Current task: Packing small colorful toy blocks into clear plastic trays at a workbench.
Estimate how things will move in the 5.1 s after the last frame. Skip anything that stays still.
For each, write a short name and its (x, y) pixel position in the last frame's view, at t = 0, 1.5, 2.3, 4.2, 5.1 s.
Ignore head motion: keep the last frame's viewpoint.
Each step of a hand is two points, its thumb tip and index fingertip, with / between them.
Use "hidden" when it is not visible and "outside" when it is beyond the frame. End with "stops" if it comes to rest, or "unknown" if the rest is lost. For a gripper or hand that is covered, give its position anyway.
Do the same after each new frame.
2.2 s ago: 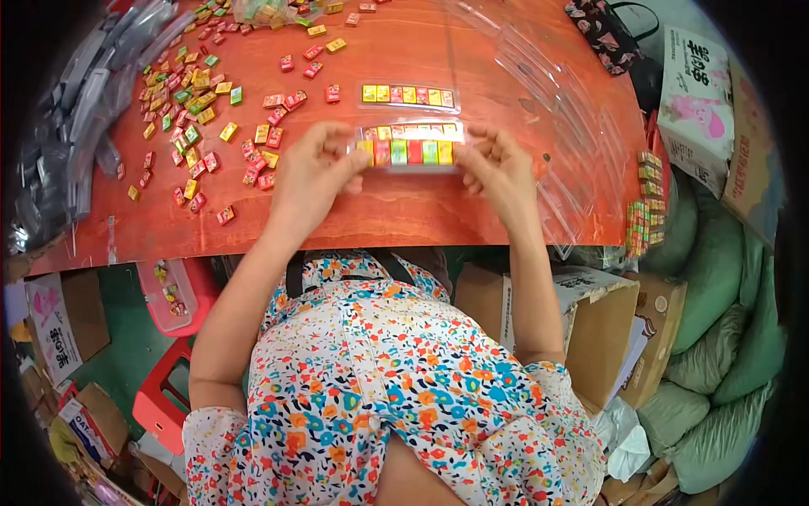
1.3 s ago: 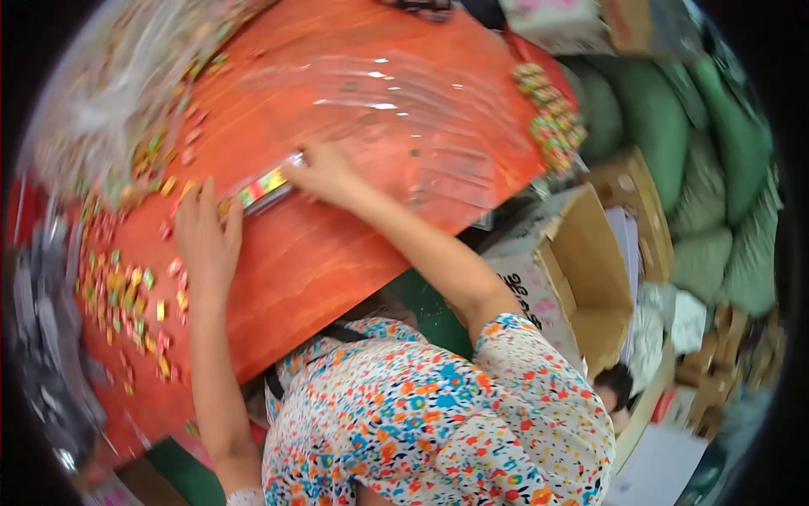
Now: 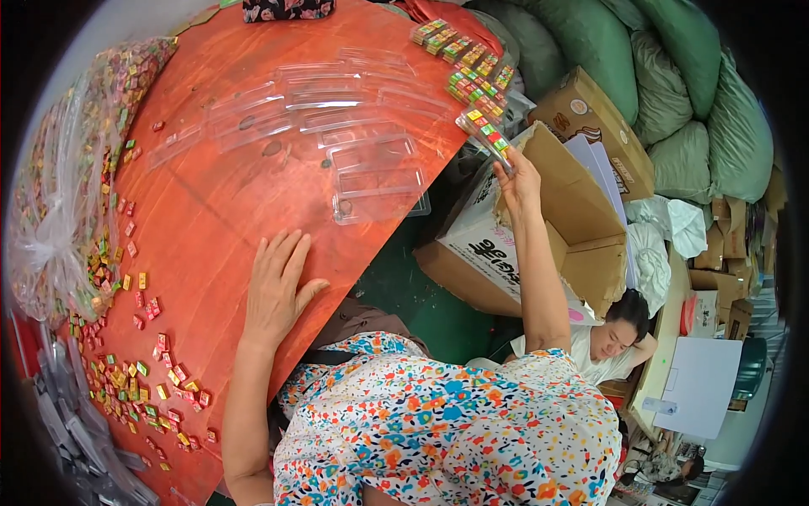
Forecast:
clear tray filled with blocks: (485, 138) (460, 115) (460, 115) hidden hidden
clear plastic tray: (380, 206) (378, 199) (266, 265) (241, 283) (241, 283)
clear plastic tray: (377, 181) (373, 173) (254, 231) (215, 278) (215, 278)
clear plastic tray: (372, 154) (364, 150) (230, 218) (194, 260) (194, 260)
clear plastic tray: (363, 134) hidden (209, 213) (165, 262) (165, 262)
left hand: (321, 282)/(306, 236) (327, 277)/(310, 243) (306, 356)/(272, 325) (238, 386)/(219, 385) (249, 384)/(226, 378)
right hand: (509, 147)/(506, 147) (353, 184)/(359, 133) (249, 257)/(228, 217) (232, 335)/(218, 347) (215, 354)/(194, 348)

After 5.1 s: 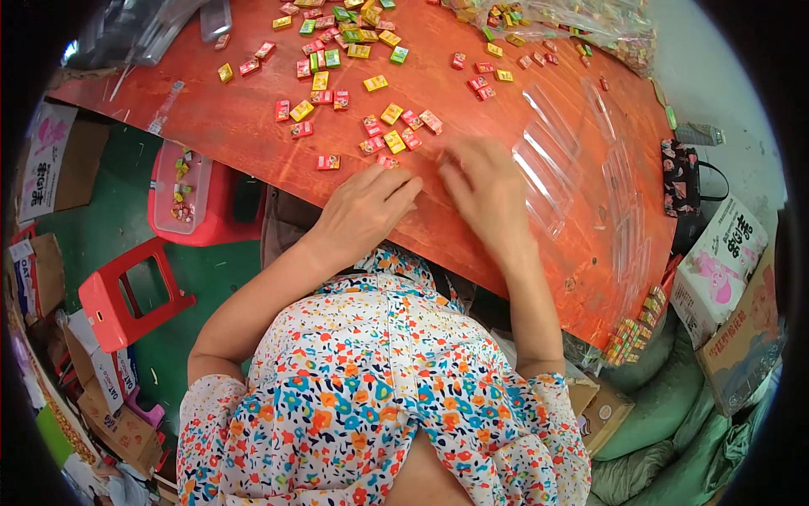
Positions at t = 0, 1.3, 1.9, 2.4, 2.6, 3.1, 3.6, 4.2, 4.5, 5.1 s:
yellow toy block: (392, 114) (429, 180) (428, 182) (428, 182) (428, 182) (428, 182) (428, 182) (419, 182) stops
pink toy block: (431, 121) (431, 121) (453, 174) (448, 171) (445, 168) (444, 165) (443, 163) (433, 184) stops
red toy block: hidden hidden hidden hidden hidden (369, 165) (375, 181) (377, 188) stops
pink toy block: hidden hidden (434, 118) (434, 118) (434, 118) (459, 138) (455, 152) (450, 169) (448, 178) (466, 152)
left hand: (405, 207)/(415, 181) (387, 191)/(379, 177) (386, 158)/(386, 151) (397, 156)/(398, 148) (399, 156)/(402, 147) (362, 165)/(370, 150) (372, 189)/(376, 163) (379, 202)/(382, 172) (376, 203)/(377, 172) (377, 209)/(376, 173)
right hand: (443, 169)/(450, 142) (436, 186)/(436, 160) (458, 177)/(450, 156) (450, 177)/(443, 155) (449, 172)/(442, 147) (457, 150)/(454, 127) (455, 175)/(453, 150) (440, 192)/(432, 164) (442, 192)/(437, 159) (452, 151)/(449, 126)

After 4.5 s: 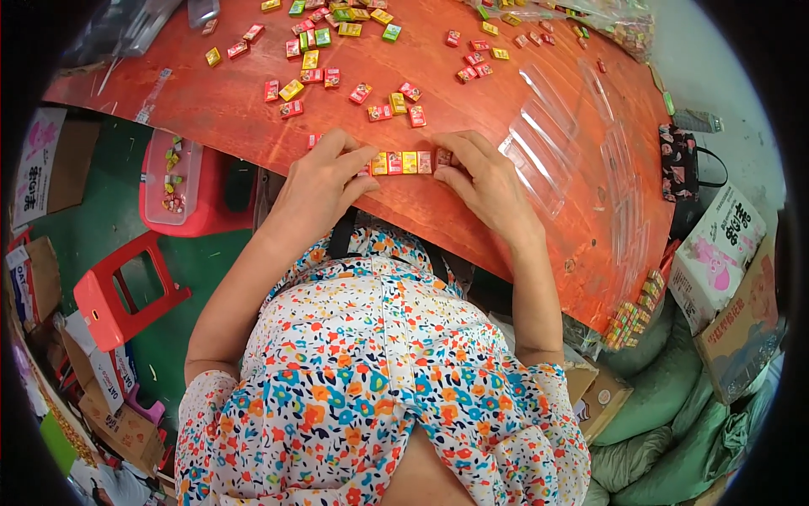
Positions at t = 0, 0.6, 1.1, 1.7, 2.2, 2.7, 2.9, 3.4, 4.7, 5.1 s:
clear plastic tray: (521, 188) (521, 188) (521, 188) (521, 188) (521, 188) (521, 188) (521, 188) (525, 173) (549, 210) (558, 216)
yellow toy block: (379, 163) (379, 163) (380, 164) (381, 164) (381, 164) (385, 166) (431, 160) (515, 154) hidden hidden
red toy block: (394, 163) (394, 163) (396, 164) (396, 163) (396, 163) (397, 166) (487, 164) (522, 163) hidden hidden
yellow toy block: (410, 162) (410, 162) (410, 162) (411, 164) (411, 164) (413, 167) (500, 169) (530, 172) hidden hidden
pink toy block: (425, 162) (425, 162) (425, 162) (427, 163) (427, 163) (423, 167) (506, 175) (531, 180) hidden hidden
red toy block: (417, 116) (417, 116) (437, 163) (442, 159) (442, 159) (435, 169) (516, 182) (538, 189) hidden hidden
green toy block: (392, 32) (392, 32) (392, 32) (398, 35) (457, 155) (510, 180) (532, 192) (553, 197) hidden hidden
pink toy block: (444, 157) (463, 130) (479, 109) stops
left hand: (369, 184)/(370, 152) (371, 190)/(369, 152) (369, 188)/(369, 149) (339, 94)/(336, 70) (368, 185)/(366, 141) (382, 177)/(383, 149) (463, 164)/(469, 143) (492, 166)/(507, 142) (393, 175)/(387, 113) (338, 122)/(344, 93)
right hand: (438, 171)/(432, 137) (447, 129)/(444, 104) (442, 171)/(437, 145) (395, 43)/(400, 25) (459, 167)/(454, 138) (429, 177)/(433, 154) (500, 190)/(511, 168) (529, 198)/(544, 181) (510, 180)/(526, 149) (406, 119)/(404, 86)

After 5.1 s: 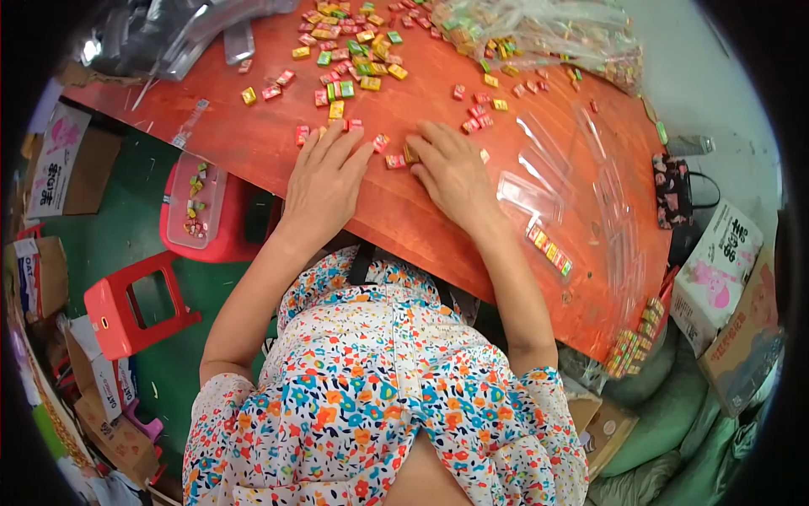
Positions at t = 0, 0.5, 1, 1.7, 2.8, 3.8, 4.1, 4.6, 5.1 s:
yellow toy block: hidden hidden hidden (416, 161) (424, 162) (437, 174) (432, 185) stops
green toy block: hidden hidden (373, 141) (373, 151) hidden hidden hidden (374, 160) (374, 160)
left hand: (358, 168)/(364, 142) (377, 143)/(351, 84) (356, 130)/(326, 77) (362, 174)/(376, 157) (407, 197)/(403, 177) (400, 201)/(392, 186) (399, 157)/(391, 134) (390, 126)/(385, 116) (385, 201)/(376, 183)
right hand: (417, 167)/(415, 137) (390, 124)/(391, 91) (377, 137)/(364, 110) (421, 173)/(421, 157) (444, 194)/(451, 174) (443, 166)/(439, 156) (432, 146)/(432, 134) (414, 113)/(415, 101) (454, 190)/(465, 180)

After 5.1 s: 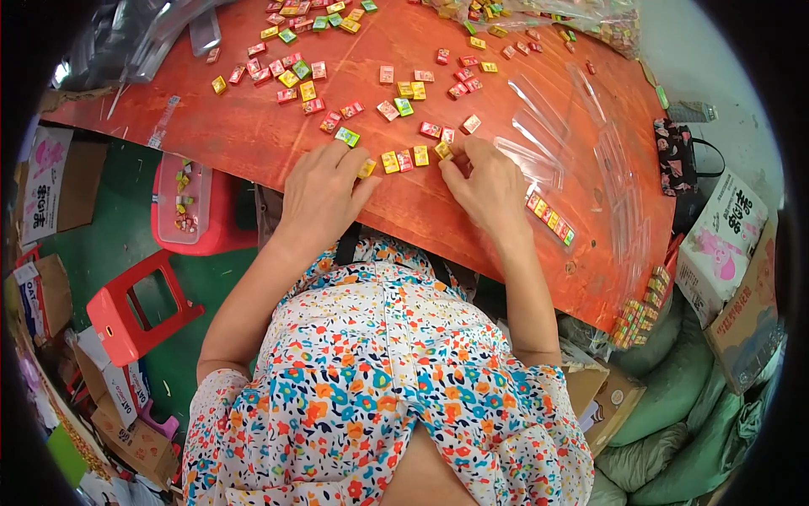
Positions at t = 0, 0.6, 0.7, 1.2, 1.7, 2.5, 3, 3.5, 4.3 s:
yellow toy block: (421, 156) (421, 156) (421, 156) (421, 156) (421, 156) (421, 156) (417, 156) (422, 162) (407, 165)
green toy block: (403, 106) (403, 112) (409, 120) (438, 161) (435, 161) (435, 161) (430, 160) (435, 164) (419, 166)
pink toy block: (388, 110) (389, 114) (386, 112) (381, 169) (380, 169) (380, 169) (380, 169) (380, 169) (370, 171)
green toy block: (348, 137) (348, 137) (348, 137) (348, 137) (348, 137) (348, 137) (348, 137) (350, 137) (375, 172)
yellow toy block: (444, 151) (453, 127) (454, 123) (462, 104) stops
left hand: (372, 178)/(361, 159) (386, 122)/(376, 103) (384, 120)/(374, 106) (378, 182)/(372, 166) (395, 96)/(390, 78) (381, 160)/(386, 138) (390, 182)/(388, 150) (348, 154)/(341, 125) (374, 185)/(370, 156)
right hand: (447, 161)/(458, 150) (412, 117)/(404, 97) (408, 118)/(397, 97) (441, 172)/(434, 145) (436, 91)/(431, 78) (454, 157)/(448, 132) (428, 174)/(424, 140) (433, 180)/(427, 145) (418, 175)/(418, 149)

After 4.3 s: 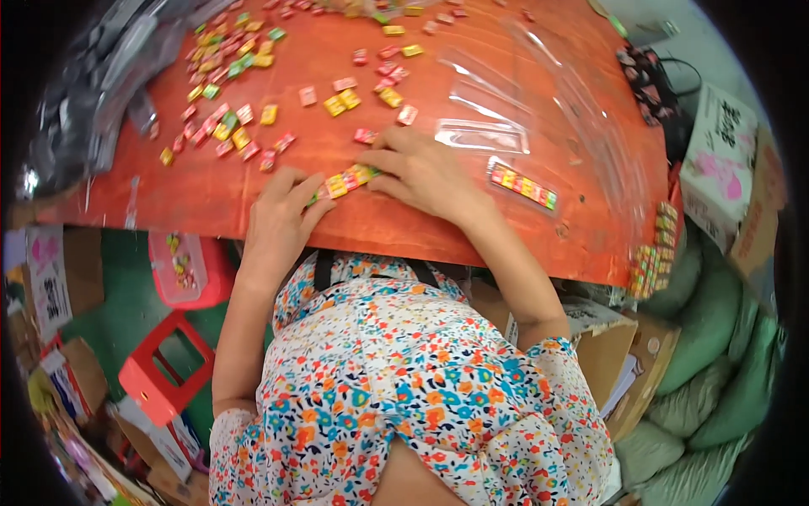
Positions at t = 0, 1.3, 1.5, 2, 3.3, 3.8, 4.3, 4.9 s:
clear plastic tray: (523, 187) (523, 187) (523, 187) (523, 187) (539, 208) stops
clear plastic tray: (482, 135) (479, 135) (479, 134) (494, 137) (529, 172) (539, 179) stops
clear plastic tray: (487, 104) (487, 104) (487, 104) (487, 104) (487, 104) (494, 101) (454, 140) (454, 166)
clear plastic tray: (487, 78) (487, 78) (487, 78) (487, 78) (487, 78) (481, 72) (435, 105) (445, 113)
pink toy block: (407, 115) (407, 115) (407, 115) (407, 115) (407, 115) (407, 115) (350, 136) (347, 142)
yellow toy block: (358, 175) hidden hidden (488, 139) hidden hidden hidden hidden
green toy block: (369, 172) hidden hidden (501, 140) hidden hidden hidden hidden
green toy block: (311, 199) hidden hidden hidden (503, 163) (519, 168) hidden hidden
yellow toy block: (391, 96) (391, 96) (391, 96) (391, 96) (391, 96) (391, 96) (391, 96) (373, 100)
left hand: (329, 205)/(317, 178) (444, 171)/(448, 126) (457, 172)/(458, 123) (465, 191)/(473, 124) (538, 235)/(553, 181) (474, 207)/(477, 145) (381, 197)/(375, 137) (326, 162)/(311, 135)
right hand: (371, 181)/(363, 155) (498, 146)/(497, 133) (498, 146)/(495, 133) (520, 146)/(519, 129) (620, 163)/(617, 153) (493, 99)/(497, 67) (432, 132)/(435, 97) (376, 105)/(371, 84)

